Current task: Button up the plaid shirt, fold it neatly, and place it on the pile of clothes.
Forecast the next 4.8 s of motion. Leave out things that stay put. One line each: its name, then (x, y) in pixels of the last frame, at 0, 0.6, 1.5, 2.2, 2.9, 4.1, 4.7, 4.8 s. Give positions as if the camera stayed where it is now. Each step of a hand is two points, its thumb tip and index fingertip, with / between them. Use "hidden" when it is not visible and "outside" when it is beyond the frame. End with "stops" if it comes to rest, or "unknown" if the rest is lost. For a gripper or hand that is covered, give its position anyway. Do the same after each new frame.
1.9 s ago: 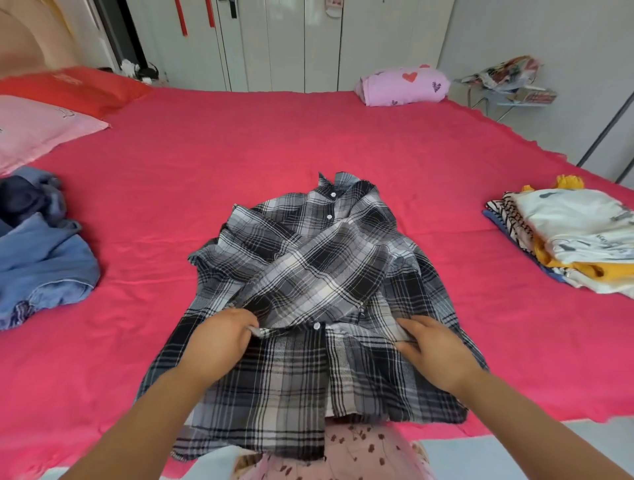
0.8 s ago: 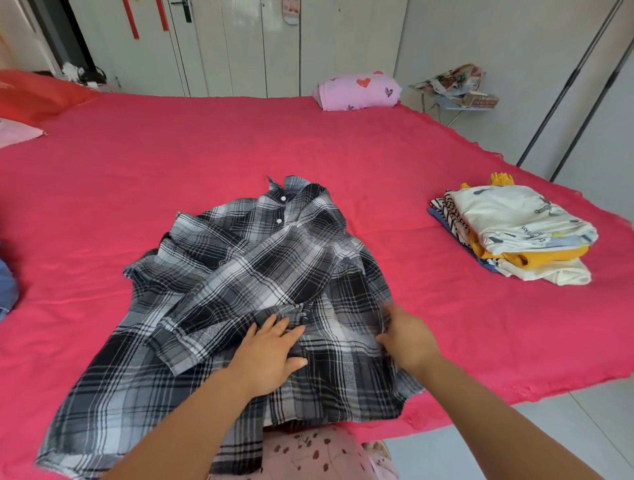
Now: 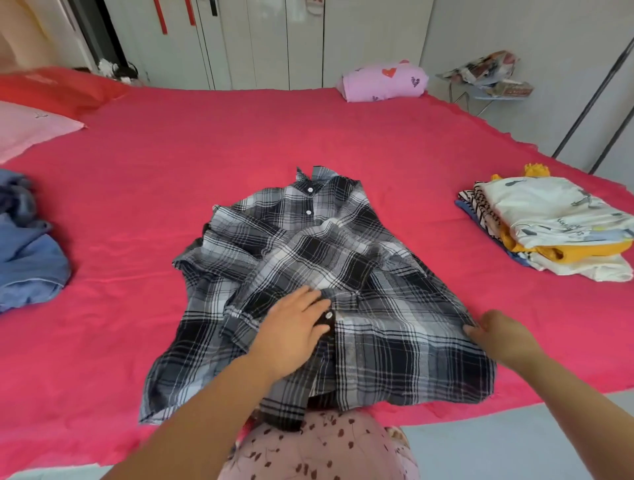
black and white plaid shirt: (317, 292) (318, 295) (318, 310) (272, 281) (262, 272) (250, 273) (255, 264) (251, 265)
left hand: (329, 319)/(331, 287) (208, 337)/(203, 304) (199, 364)/(177, 333) (233, 232)/(267, 270) (217, 283)/(210, 295) (230, 293)/(223, 274) (227, 221)/(229, 227) (210, 219)/(212, 222)
right hand: (468, 329)/(484, 333) (463, 343)/(476, 344) (467, 352)/(478, 365) (229, 304)/(222, 294) (294, 222)/(298, 212) (262, 242)/(267, 227) (273, 242)/(277, 225) (266, 241)/(275, 226)

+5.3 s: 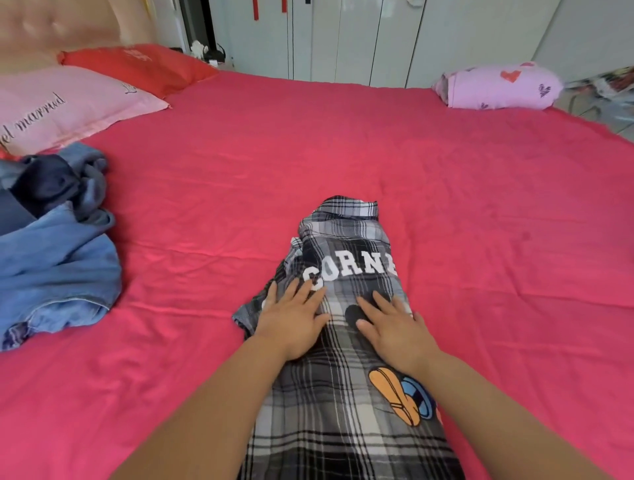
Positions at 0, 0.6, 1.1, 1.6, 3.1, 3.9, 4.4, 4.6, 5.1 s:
black and white plaid shirt: (339, 341) (336, 434) (335, 468) outside (363, 351) (360, 345) (369, 361) (361, 356) (364, 364)
left hand: (327, 311)/(323, 283) (262, 436)/(242, 369) outside (180, 449)/(221, 414) (281, 362)/(267, 324) (292, 256)/(290, 248) (362, 283)/(353, 242) (355, 349)/(344, 308) (366, 391)/(346, 316)
right hand: (357, 320)/(357, 296) (434, 443)/(403, 383) outside outside (428, 363)/(448, 391) (430, 272)/(423, 272) (383, 267)/(380, 244) (380, 344)/(384, 314) (400, 380)/(396, 324)

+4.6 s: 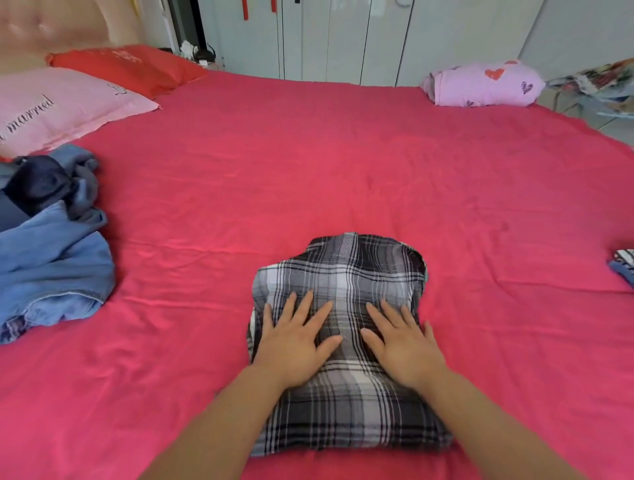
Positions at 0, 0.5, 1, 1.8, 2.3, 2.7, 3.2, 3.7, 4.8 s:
black and white plaid shirt: (345, 341) (344, 345) (346, 352) (358, 372) (354, 366) (354, 364) (357, 365) (354, 369) (353, 374)
left hand: (339, 334)/(329, 297) (344, 367)/(328, 302) (258, 423)/(313, 377) (296, 283)/(296, 277) (341, 333)/(335, 293) (306, 346)/(290, 316) (316, 405)/(293, 398) (299, 466)/(274, 449) (347, 349)/(335, 311)
right hand: (363, 329)/(368, 302) (375, 357)/(375, 309) (438, 441)/(385, 383) (452, 322)/(424, 300) (371, 336)/(366, 307) (408, 327)/(408, 304) (421, 330)/(412, 316) (434, 339)/(418, 327) (348, 350)/(342, 309)

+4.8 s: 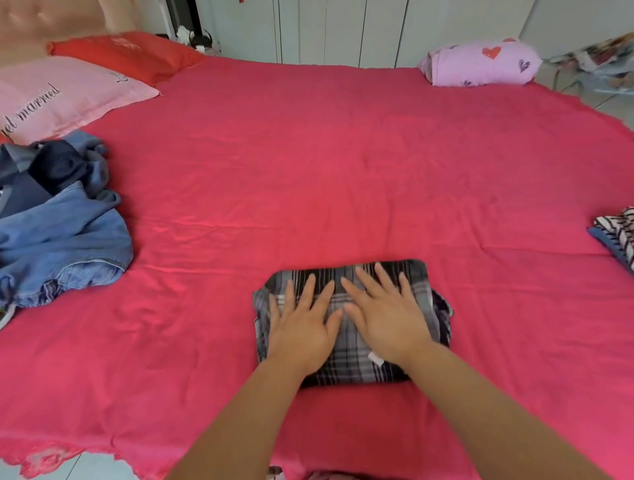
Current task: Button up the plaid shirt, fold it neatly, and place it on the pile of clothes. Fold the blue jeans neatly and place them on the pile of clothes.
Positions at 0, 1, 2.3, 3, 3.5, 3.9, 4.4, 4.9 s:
black and white plaid shirt: (349, 325) (355, 318) (621, 310) outside outside outside outside outside
left hand: (343, 304)/(333, 273) (298, 294)/(284, 307) (599, 237)/(583, 248) outside outside outside outside (433, 267)/(422, 226)
right hand: (343, 299)/(339, 270) (406, 311)/(408, 313) outside outside outside outside outside (476, 263)/(474, 236)

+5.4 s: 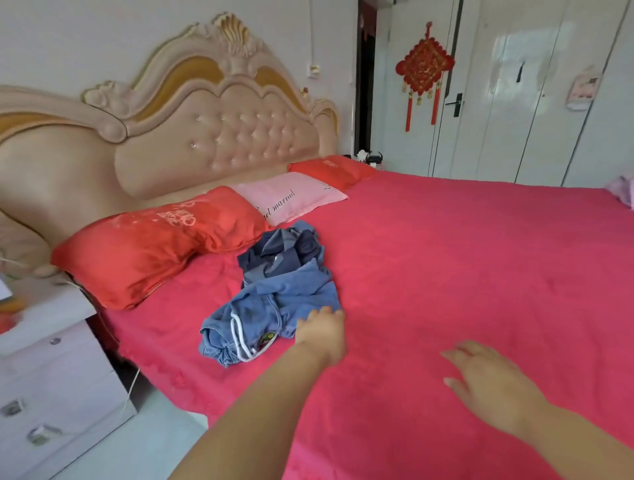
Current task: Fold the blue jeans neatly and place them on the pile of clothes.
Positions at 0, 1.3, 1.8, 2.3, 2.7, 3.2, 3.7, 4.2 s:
blue jeans: (269, 309) (453, 307) (524, 391) (518, 396) (515, 392) (508, 378) (518, 380) (518, 402)
left hand: (336, 335)/(337, 315) outside (620, 399)/(600, 371) (522, 407)/(510, 338) (537, 295)/(522, 274) (589, 421)/(589, 391) (578, 435)/(604, 422) outside/(596, 471)
right hand: (438, 372)/(432, 342) outside outside outside outside outside outside outside

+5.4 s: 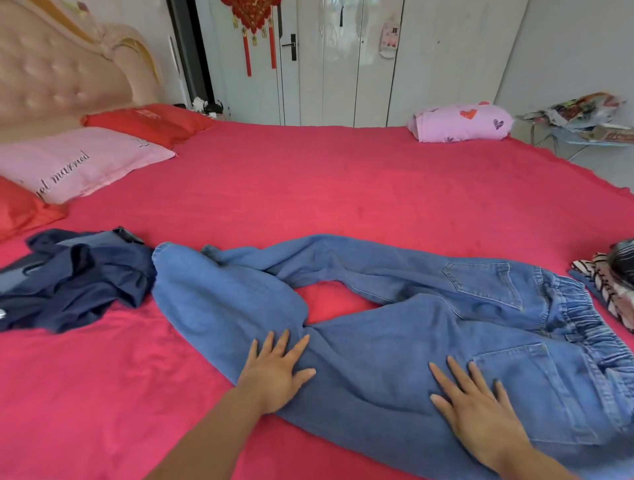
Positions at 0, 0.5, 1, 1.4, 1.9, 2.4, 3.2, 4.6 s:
blue jeans: (381, 341) (327, 307) (327, 307) (327, 307) (327, 307) (329, 305) (340, 327) (327, 336)
dark navy denim garment: (77, 279) (77, 279) (75, 281) (78, 281) (28, 277) (38, 290) stops
left hand: (327, 367)/(309, 329) (215, 310)/(207, 279) (160, 299)/(156, 268) (135, 294)/(143, 270) (8, 287)/(7, 271) (165, 296)/(170, 278) (130, 306)/(127, 281) (181, 259)/(158, 272)
right hand: (433, 392)/(429, 354) (305, 354)/(312, 327) (239, 313)/(240, 286) (197, 321)/(208, 329) (190, 319)/(195, 313) (194, 320)/(203, 332) (161, 342)/(175, 317) (291, 291)/(293, 259)

